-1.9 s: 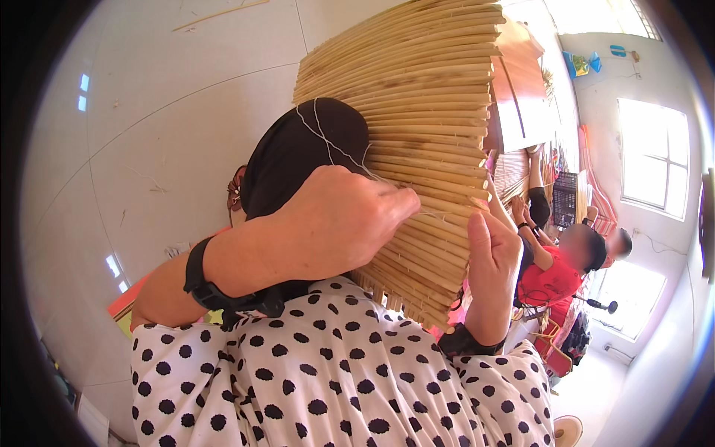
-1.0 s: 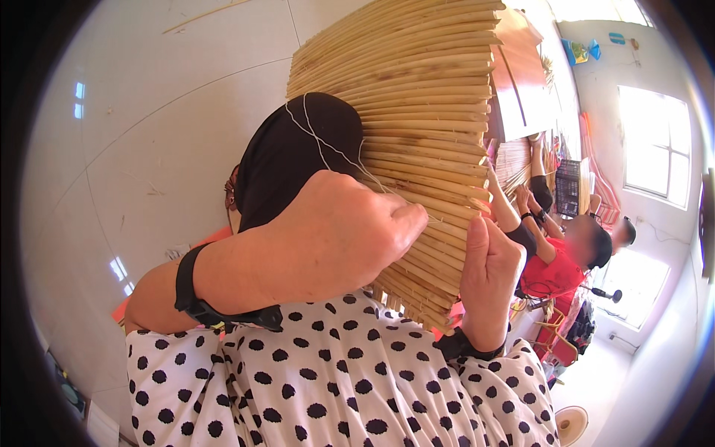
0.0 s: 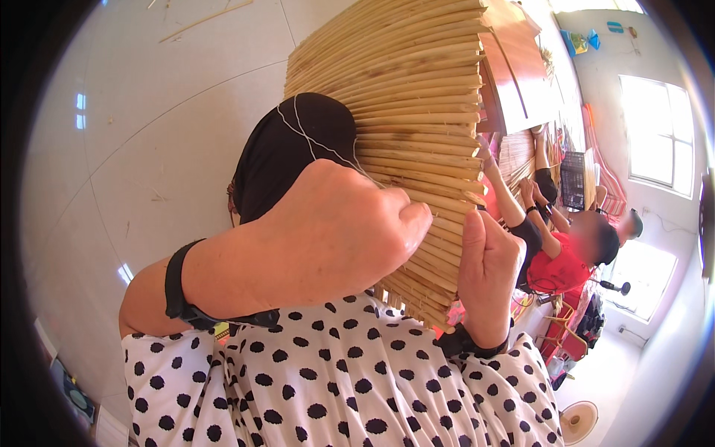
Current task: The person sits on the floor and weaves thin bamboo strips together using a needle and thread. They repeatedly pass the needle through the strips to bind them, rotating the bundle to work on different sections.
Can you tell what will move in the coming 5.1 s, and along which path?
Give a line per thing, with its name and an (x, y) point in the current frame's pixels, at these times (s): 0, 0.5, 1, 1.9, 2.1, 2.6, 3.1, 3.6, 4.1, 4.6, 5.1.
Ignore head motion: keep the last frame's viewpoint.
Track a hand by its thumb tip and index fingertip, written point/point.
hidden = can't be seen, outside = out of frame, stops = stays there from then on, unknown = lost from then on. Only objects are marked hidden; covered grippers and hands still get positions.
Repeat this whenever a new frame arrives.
bamboo strip mat: (411, 134) (412, 134) (405, 136) (413, 112) (409, 111) (402, 106) (406, 107) (403, 100) (409, 93) (413, 100) (410, 104)
needle with white thread: (432, 216) (437, 218) (408, 194) (352, 193) (354, 194) (353, 194) (356, 187) (366, 181) (368, 172) (423, 180) (416, 168)
left hand: (382, 226)/(389, 218) (379, 234)/(386, 224) (376, 199)/(388, 195) (340, 194)/(358, 188) (339, 193)/(362, 188) (340, 194)/(363, 190) (341, 191)/(357, 184) (351, 183)/(365, 183) (360, 180)/(373, 170) (390, 183)/(416, 172) (397, 51)/(360, 2)
right hand: (465, 212)/(467, 241) (464, 211)/(467, 241) (449, 201)/(446, 216) (399, 260)/(419, 207) (404, 266)/(412, 209) (394, 264)/(415, 207) (399, 261)/(423, 190) (399, 259)/(421, 188) (403, 251)/(425, 181) (407, 247)/(422, 180) (397, 242)/(409, 174)

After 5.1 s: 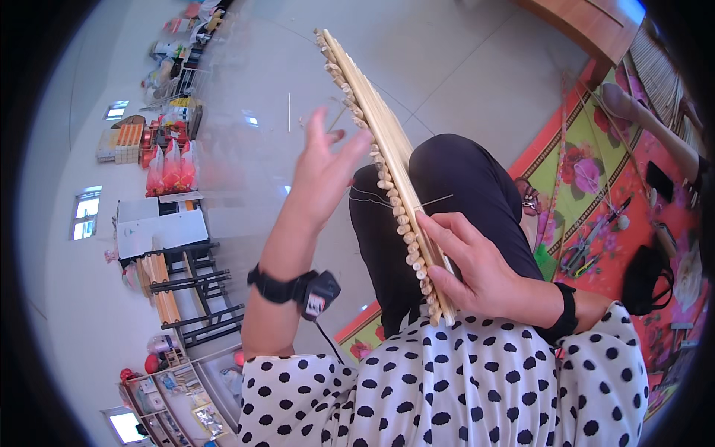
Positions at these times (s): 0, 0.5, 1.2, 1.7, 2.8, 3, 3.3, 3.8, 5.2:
bamboo strip mat: (389, 162) (360, 200) (235, 152) (437, 97) (354, 161) (352, 161) (345, 187) (349, 191) (344, 197)
needle with white thread: (433, 201) (433, 201) hidden hidden (356, 182) (368, 190) (389, 235) (395, 203) (401, 188)
left hand: (356, 136)/(329, 119) (331, 152)/(329, 140) (240, 236)/(226, 209) (397, 165)/(411, 143) (361, 183)/(358, 175) (372, 195)/(370, 188) (355, 217)/(353, 211) (357, 218)/(354, 213) (309, 225)/(306, 219)
right hand: (434, 269)/(421, 211) (408, 293)/(396, 243) (365, 296)/(353, 244) (481, 154)/(503, 128) (378, 149)/(403, 136) (374, 173)/(386, 146) (399, 224)/(410, 196) (417, 188)/(413, 198) (549, 63)/(554, 53)

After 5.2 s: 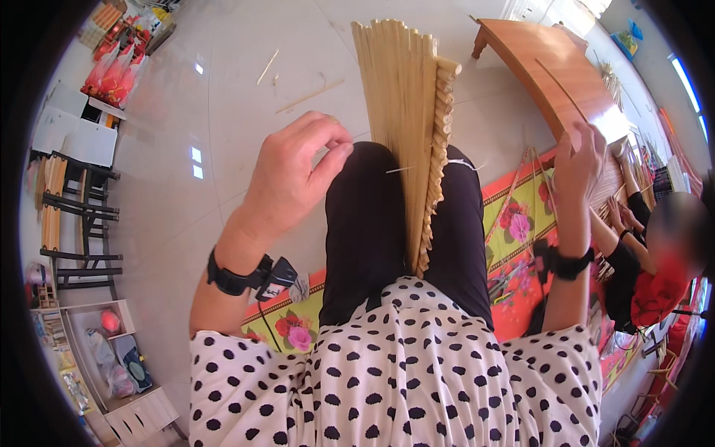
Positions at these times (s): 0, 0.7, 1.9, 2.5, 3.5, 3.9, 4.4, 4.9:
bamboo strip mat: (410, 140) (416, 130) (417, 117) (417, 104) (413, 99) (412, 97) (404, 98) (400, 101)
needle with white thread: (400, 170) (413, 169) (298, 166) (230, 230) hidden hidden hidden (362, 168)
left hand: (342, 152)/(346, 143) (386, 176)/(386, 169) (287, 165)/(292, 168) (228, 229)/(228, 233) (328, 186)/(329, 192) (308, 163)/(314, 152) (338, 168)/(338, 164) (324, 137)/(330, 162)
right hand: (563, 133)/(567, 129) (412, 178)/(427, 177) (409, 186)/(430, 169) (403, 193)/(425, 172) (403, 202)/(423, 167) (407, 198)/(420, 170) (405, 200)/(421, 169) (396, 195)/(411, 162)

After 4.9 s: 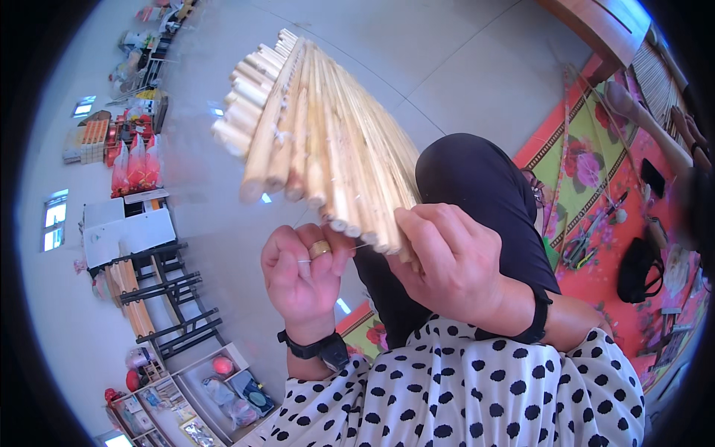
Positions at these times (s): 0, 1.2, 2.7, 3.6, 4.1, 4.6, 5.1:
bamboo strip mat: (335, 151) (330, 155) (332, 158) (329, 155) (333, 137) (413, 146) (451, 162)
needle with white thread: (335, 253) (289, 284) (276, 276) (285, 273) (307, 257) (336, 140) (387, 149)
left hand: (274, 249)/(299, 263) (239, 288)/(273, 304) (228, 265)/(245, 230) (242, 273)/(267, 289) (263, 257)/(282, 277) (276, 124)/(300, 167) (357, 145)/(370, 183)
right hand: (400, 246)/(397, 211) (377, 267)/(345, 223) (398, 308)/(360, 256) (393, 272)/(364, 224) (390, 240)/(380, 189) (406, 142)/(416, 107) (450, 143)/(468, 115)

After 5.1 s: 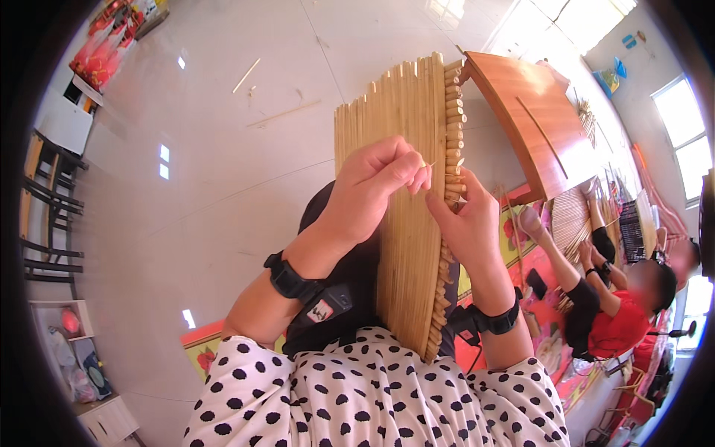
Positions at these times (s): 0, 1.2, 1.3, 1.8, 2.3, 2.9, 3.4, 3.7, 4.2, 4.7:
bamboo strip mat: (408, 207) (395, 218) stops
needle with white thread: (429, 165) (351, 74) (440, 24) (355, 253) (380, 249) (382, 252) (392, 243) (386, 243) (388, 259) (393, 245)
left hand: (414, 153)/(400, 180) (347, 154)/(389, 112) (432, 104)/(462, 65) (295, 189)/(293, 174) (328, 229)/(334, 218) (277, 233)/(279, 226) (376, 252)/(374, 250) (359, 249)/(354, 245) (300, 223)/(299, 211) (372, 261)/(379, 252)
right hand: (431, 189)/(446, 179) (344, 265)/(340, 174) (325, 271)/(322, 178) (366, 235)/(361, 221) (444, 192)/(434, 180) (454, 200)/(446, 189) (450, 212)/(445, 199) (449, 230)/(447, 212) (409, 253)/(412, 250) (401, 254)/(403, 249)

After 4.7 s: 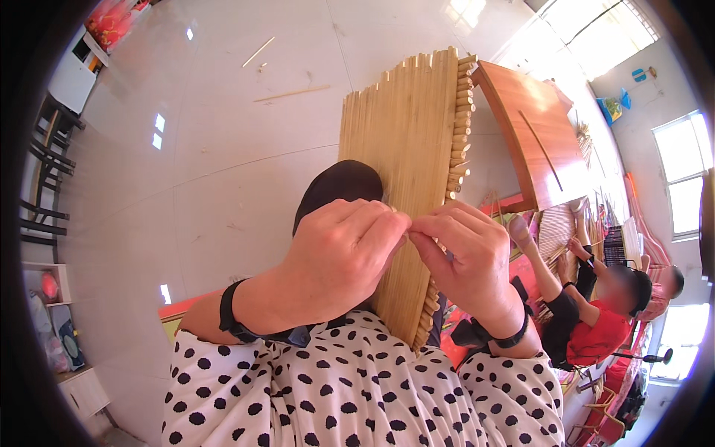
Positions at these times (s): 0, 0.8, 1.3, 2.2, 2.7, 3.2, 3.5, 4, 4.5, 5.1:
bamboo strip mat: (411, 184) (411, 184) (411, 184) (417, 188) (420, 182) (420, 176) (420, 179) (415, 176) (368, 157) (320, 175)
needle with white thread: (409, 223) (129, 88) (339, 173) (410, 141) (429, 149) (433, 142) (437, 144) (426, 144) (351, 177) (279, 228)
left hand: (385, 238)/(396, 228) (128, 107)/(140, 104) (313, 177)/(314, 177) (385, 148)/(387, 142) (397, 153)/(403, 150) (398, 154)/(394, 151) (394, 154)/(404, 148) (389, 147)/(384, 146) (321, 178)/(335, 173) (272, 226)/(282, 220)
right hand: (414, 233)/(418, 227) (506, 166)/(521, 138) (321, 220)/(317, 193) (439, 177)/(460, 157) (443, 187)/(457, 166) (441, 190)/(453, 166) (441, 193)/(454, 167) (433, 195)/(448, 169) (387, 209)/(394, 161) (337, 257)/(344, 196)

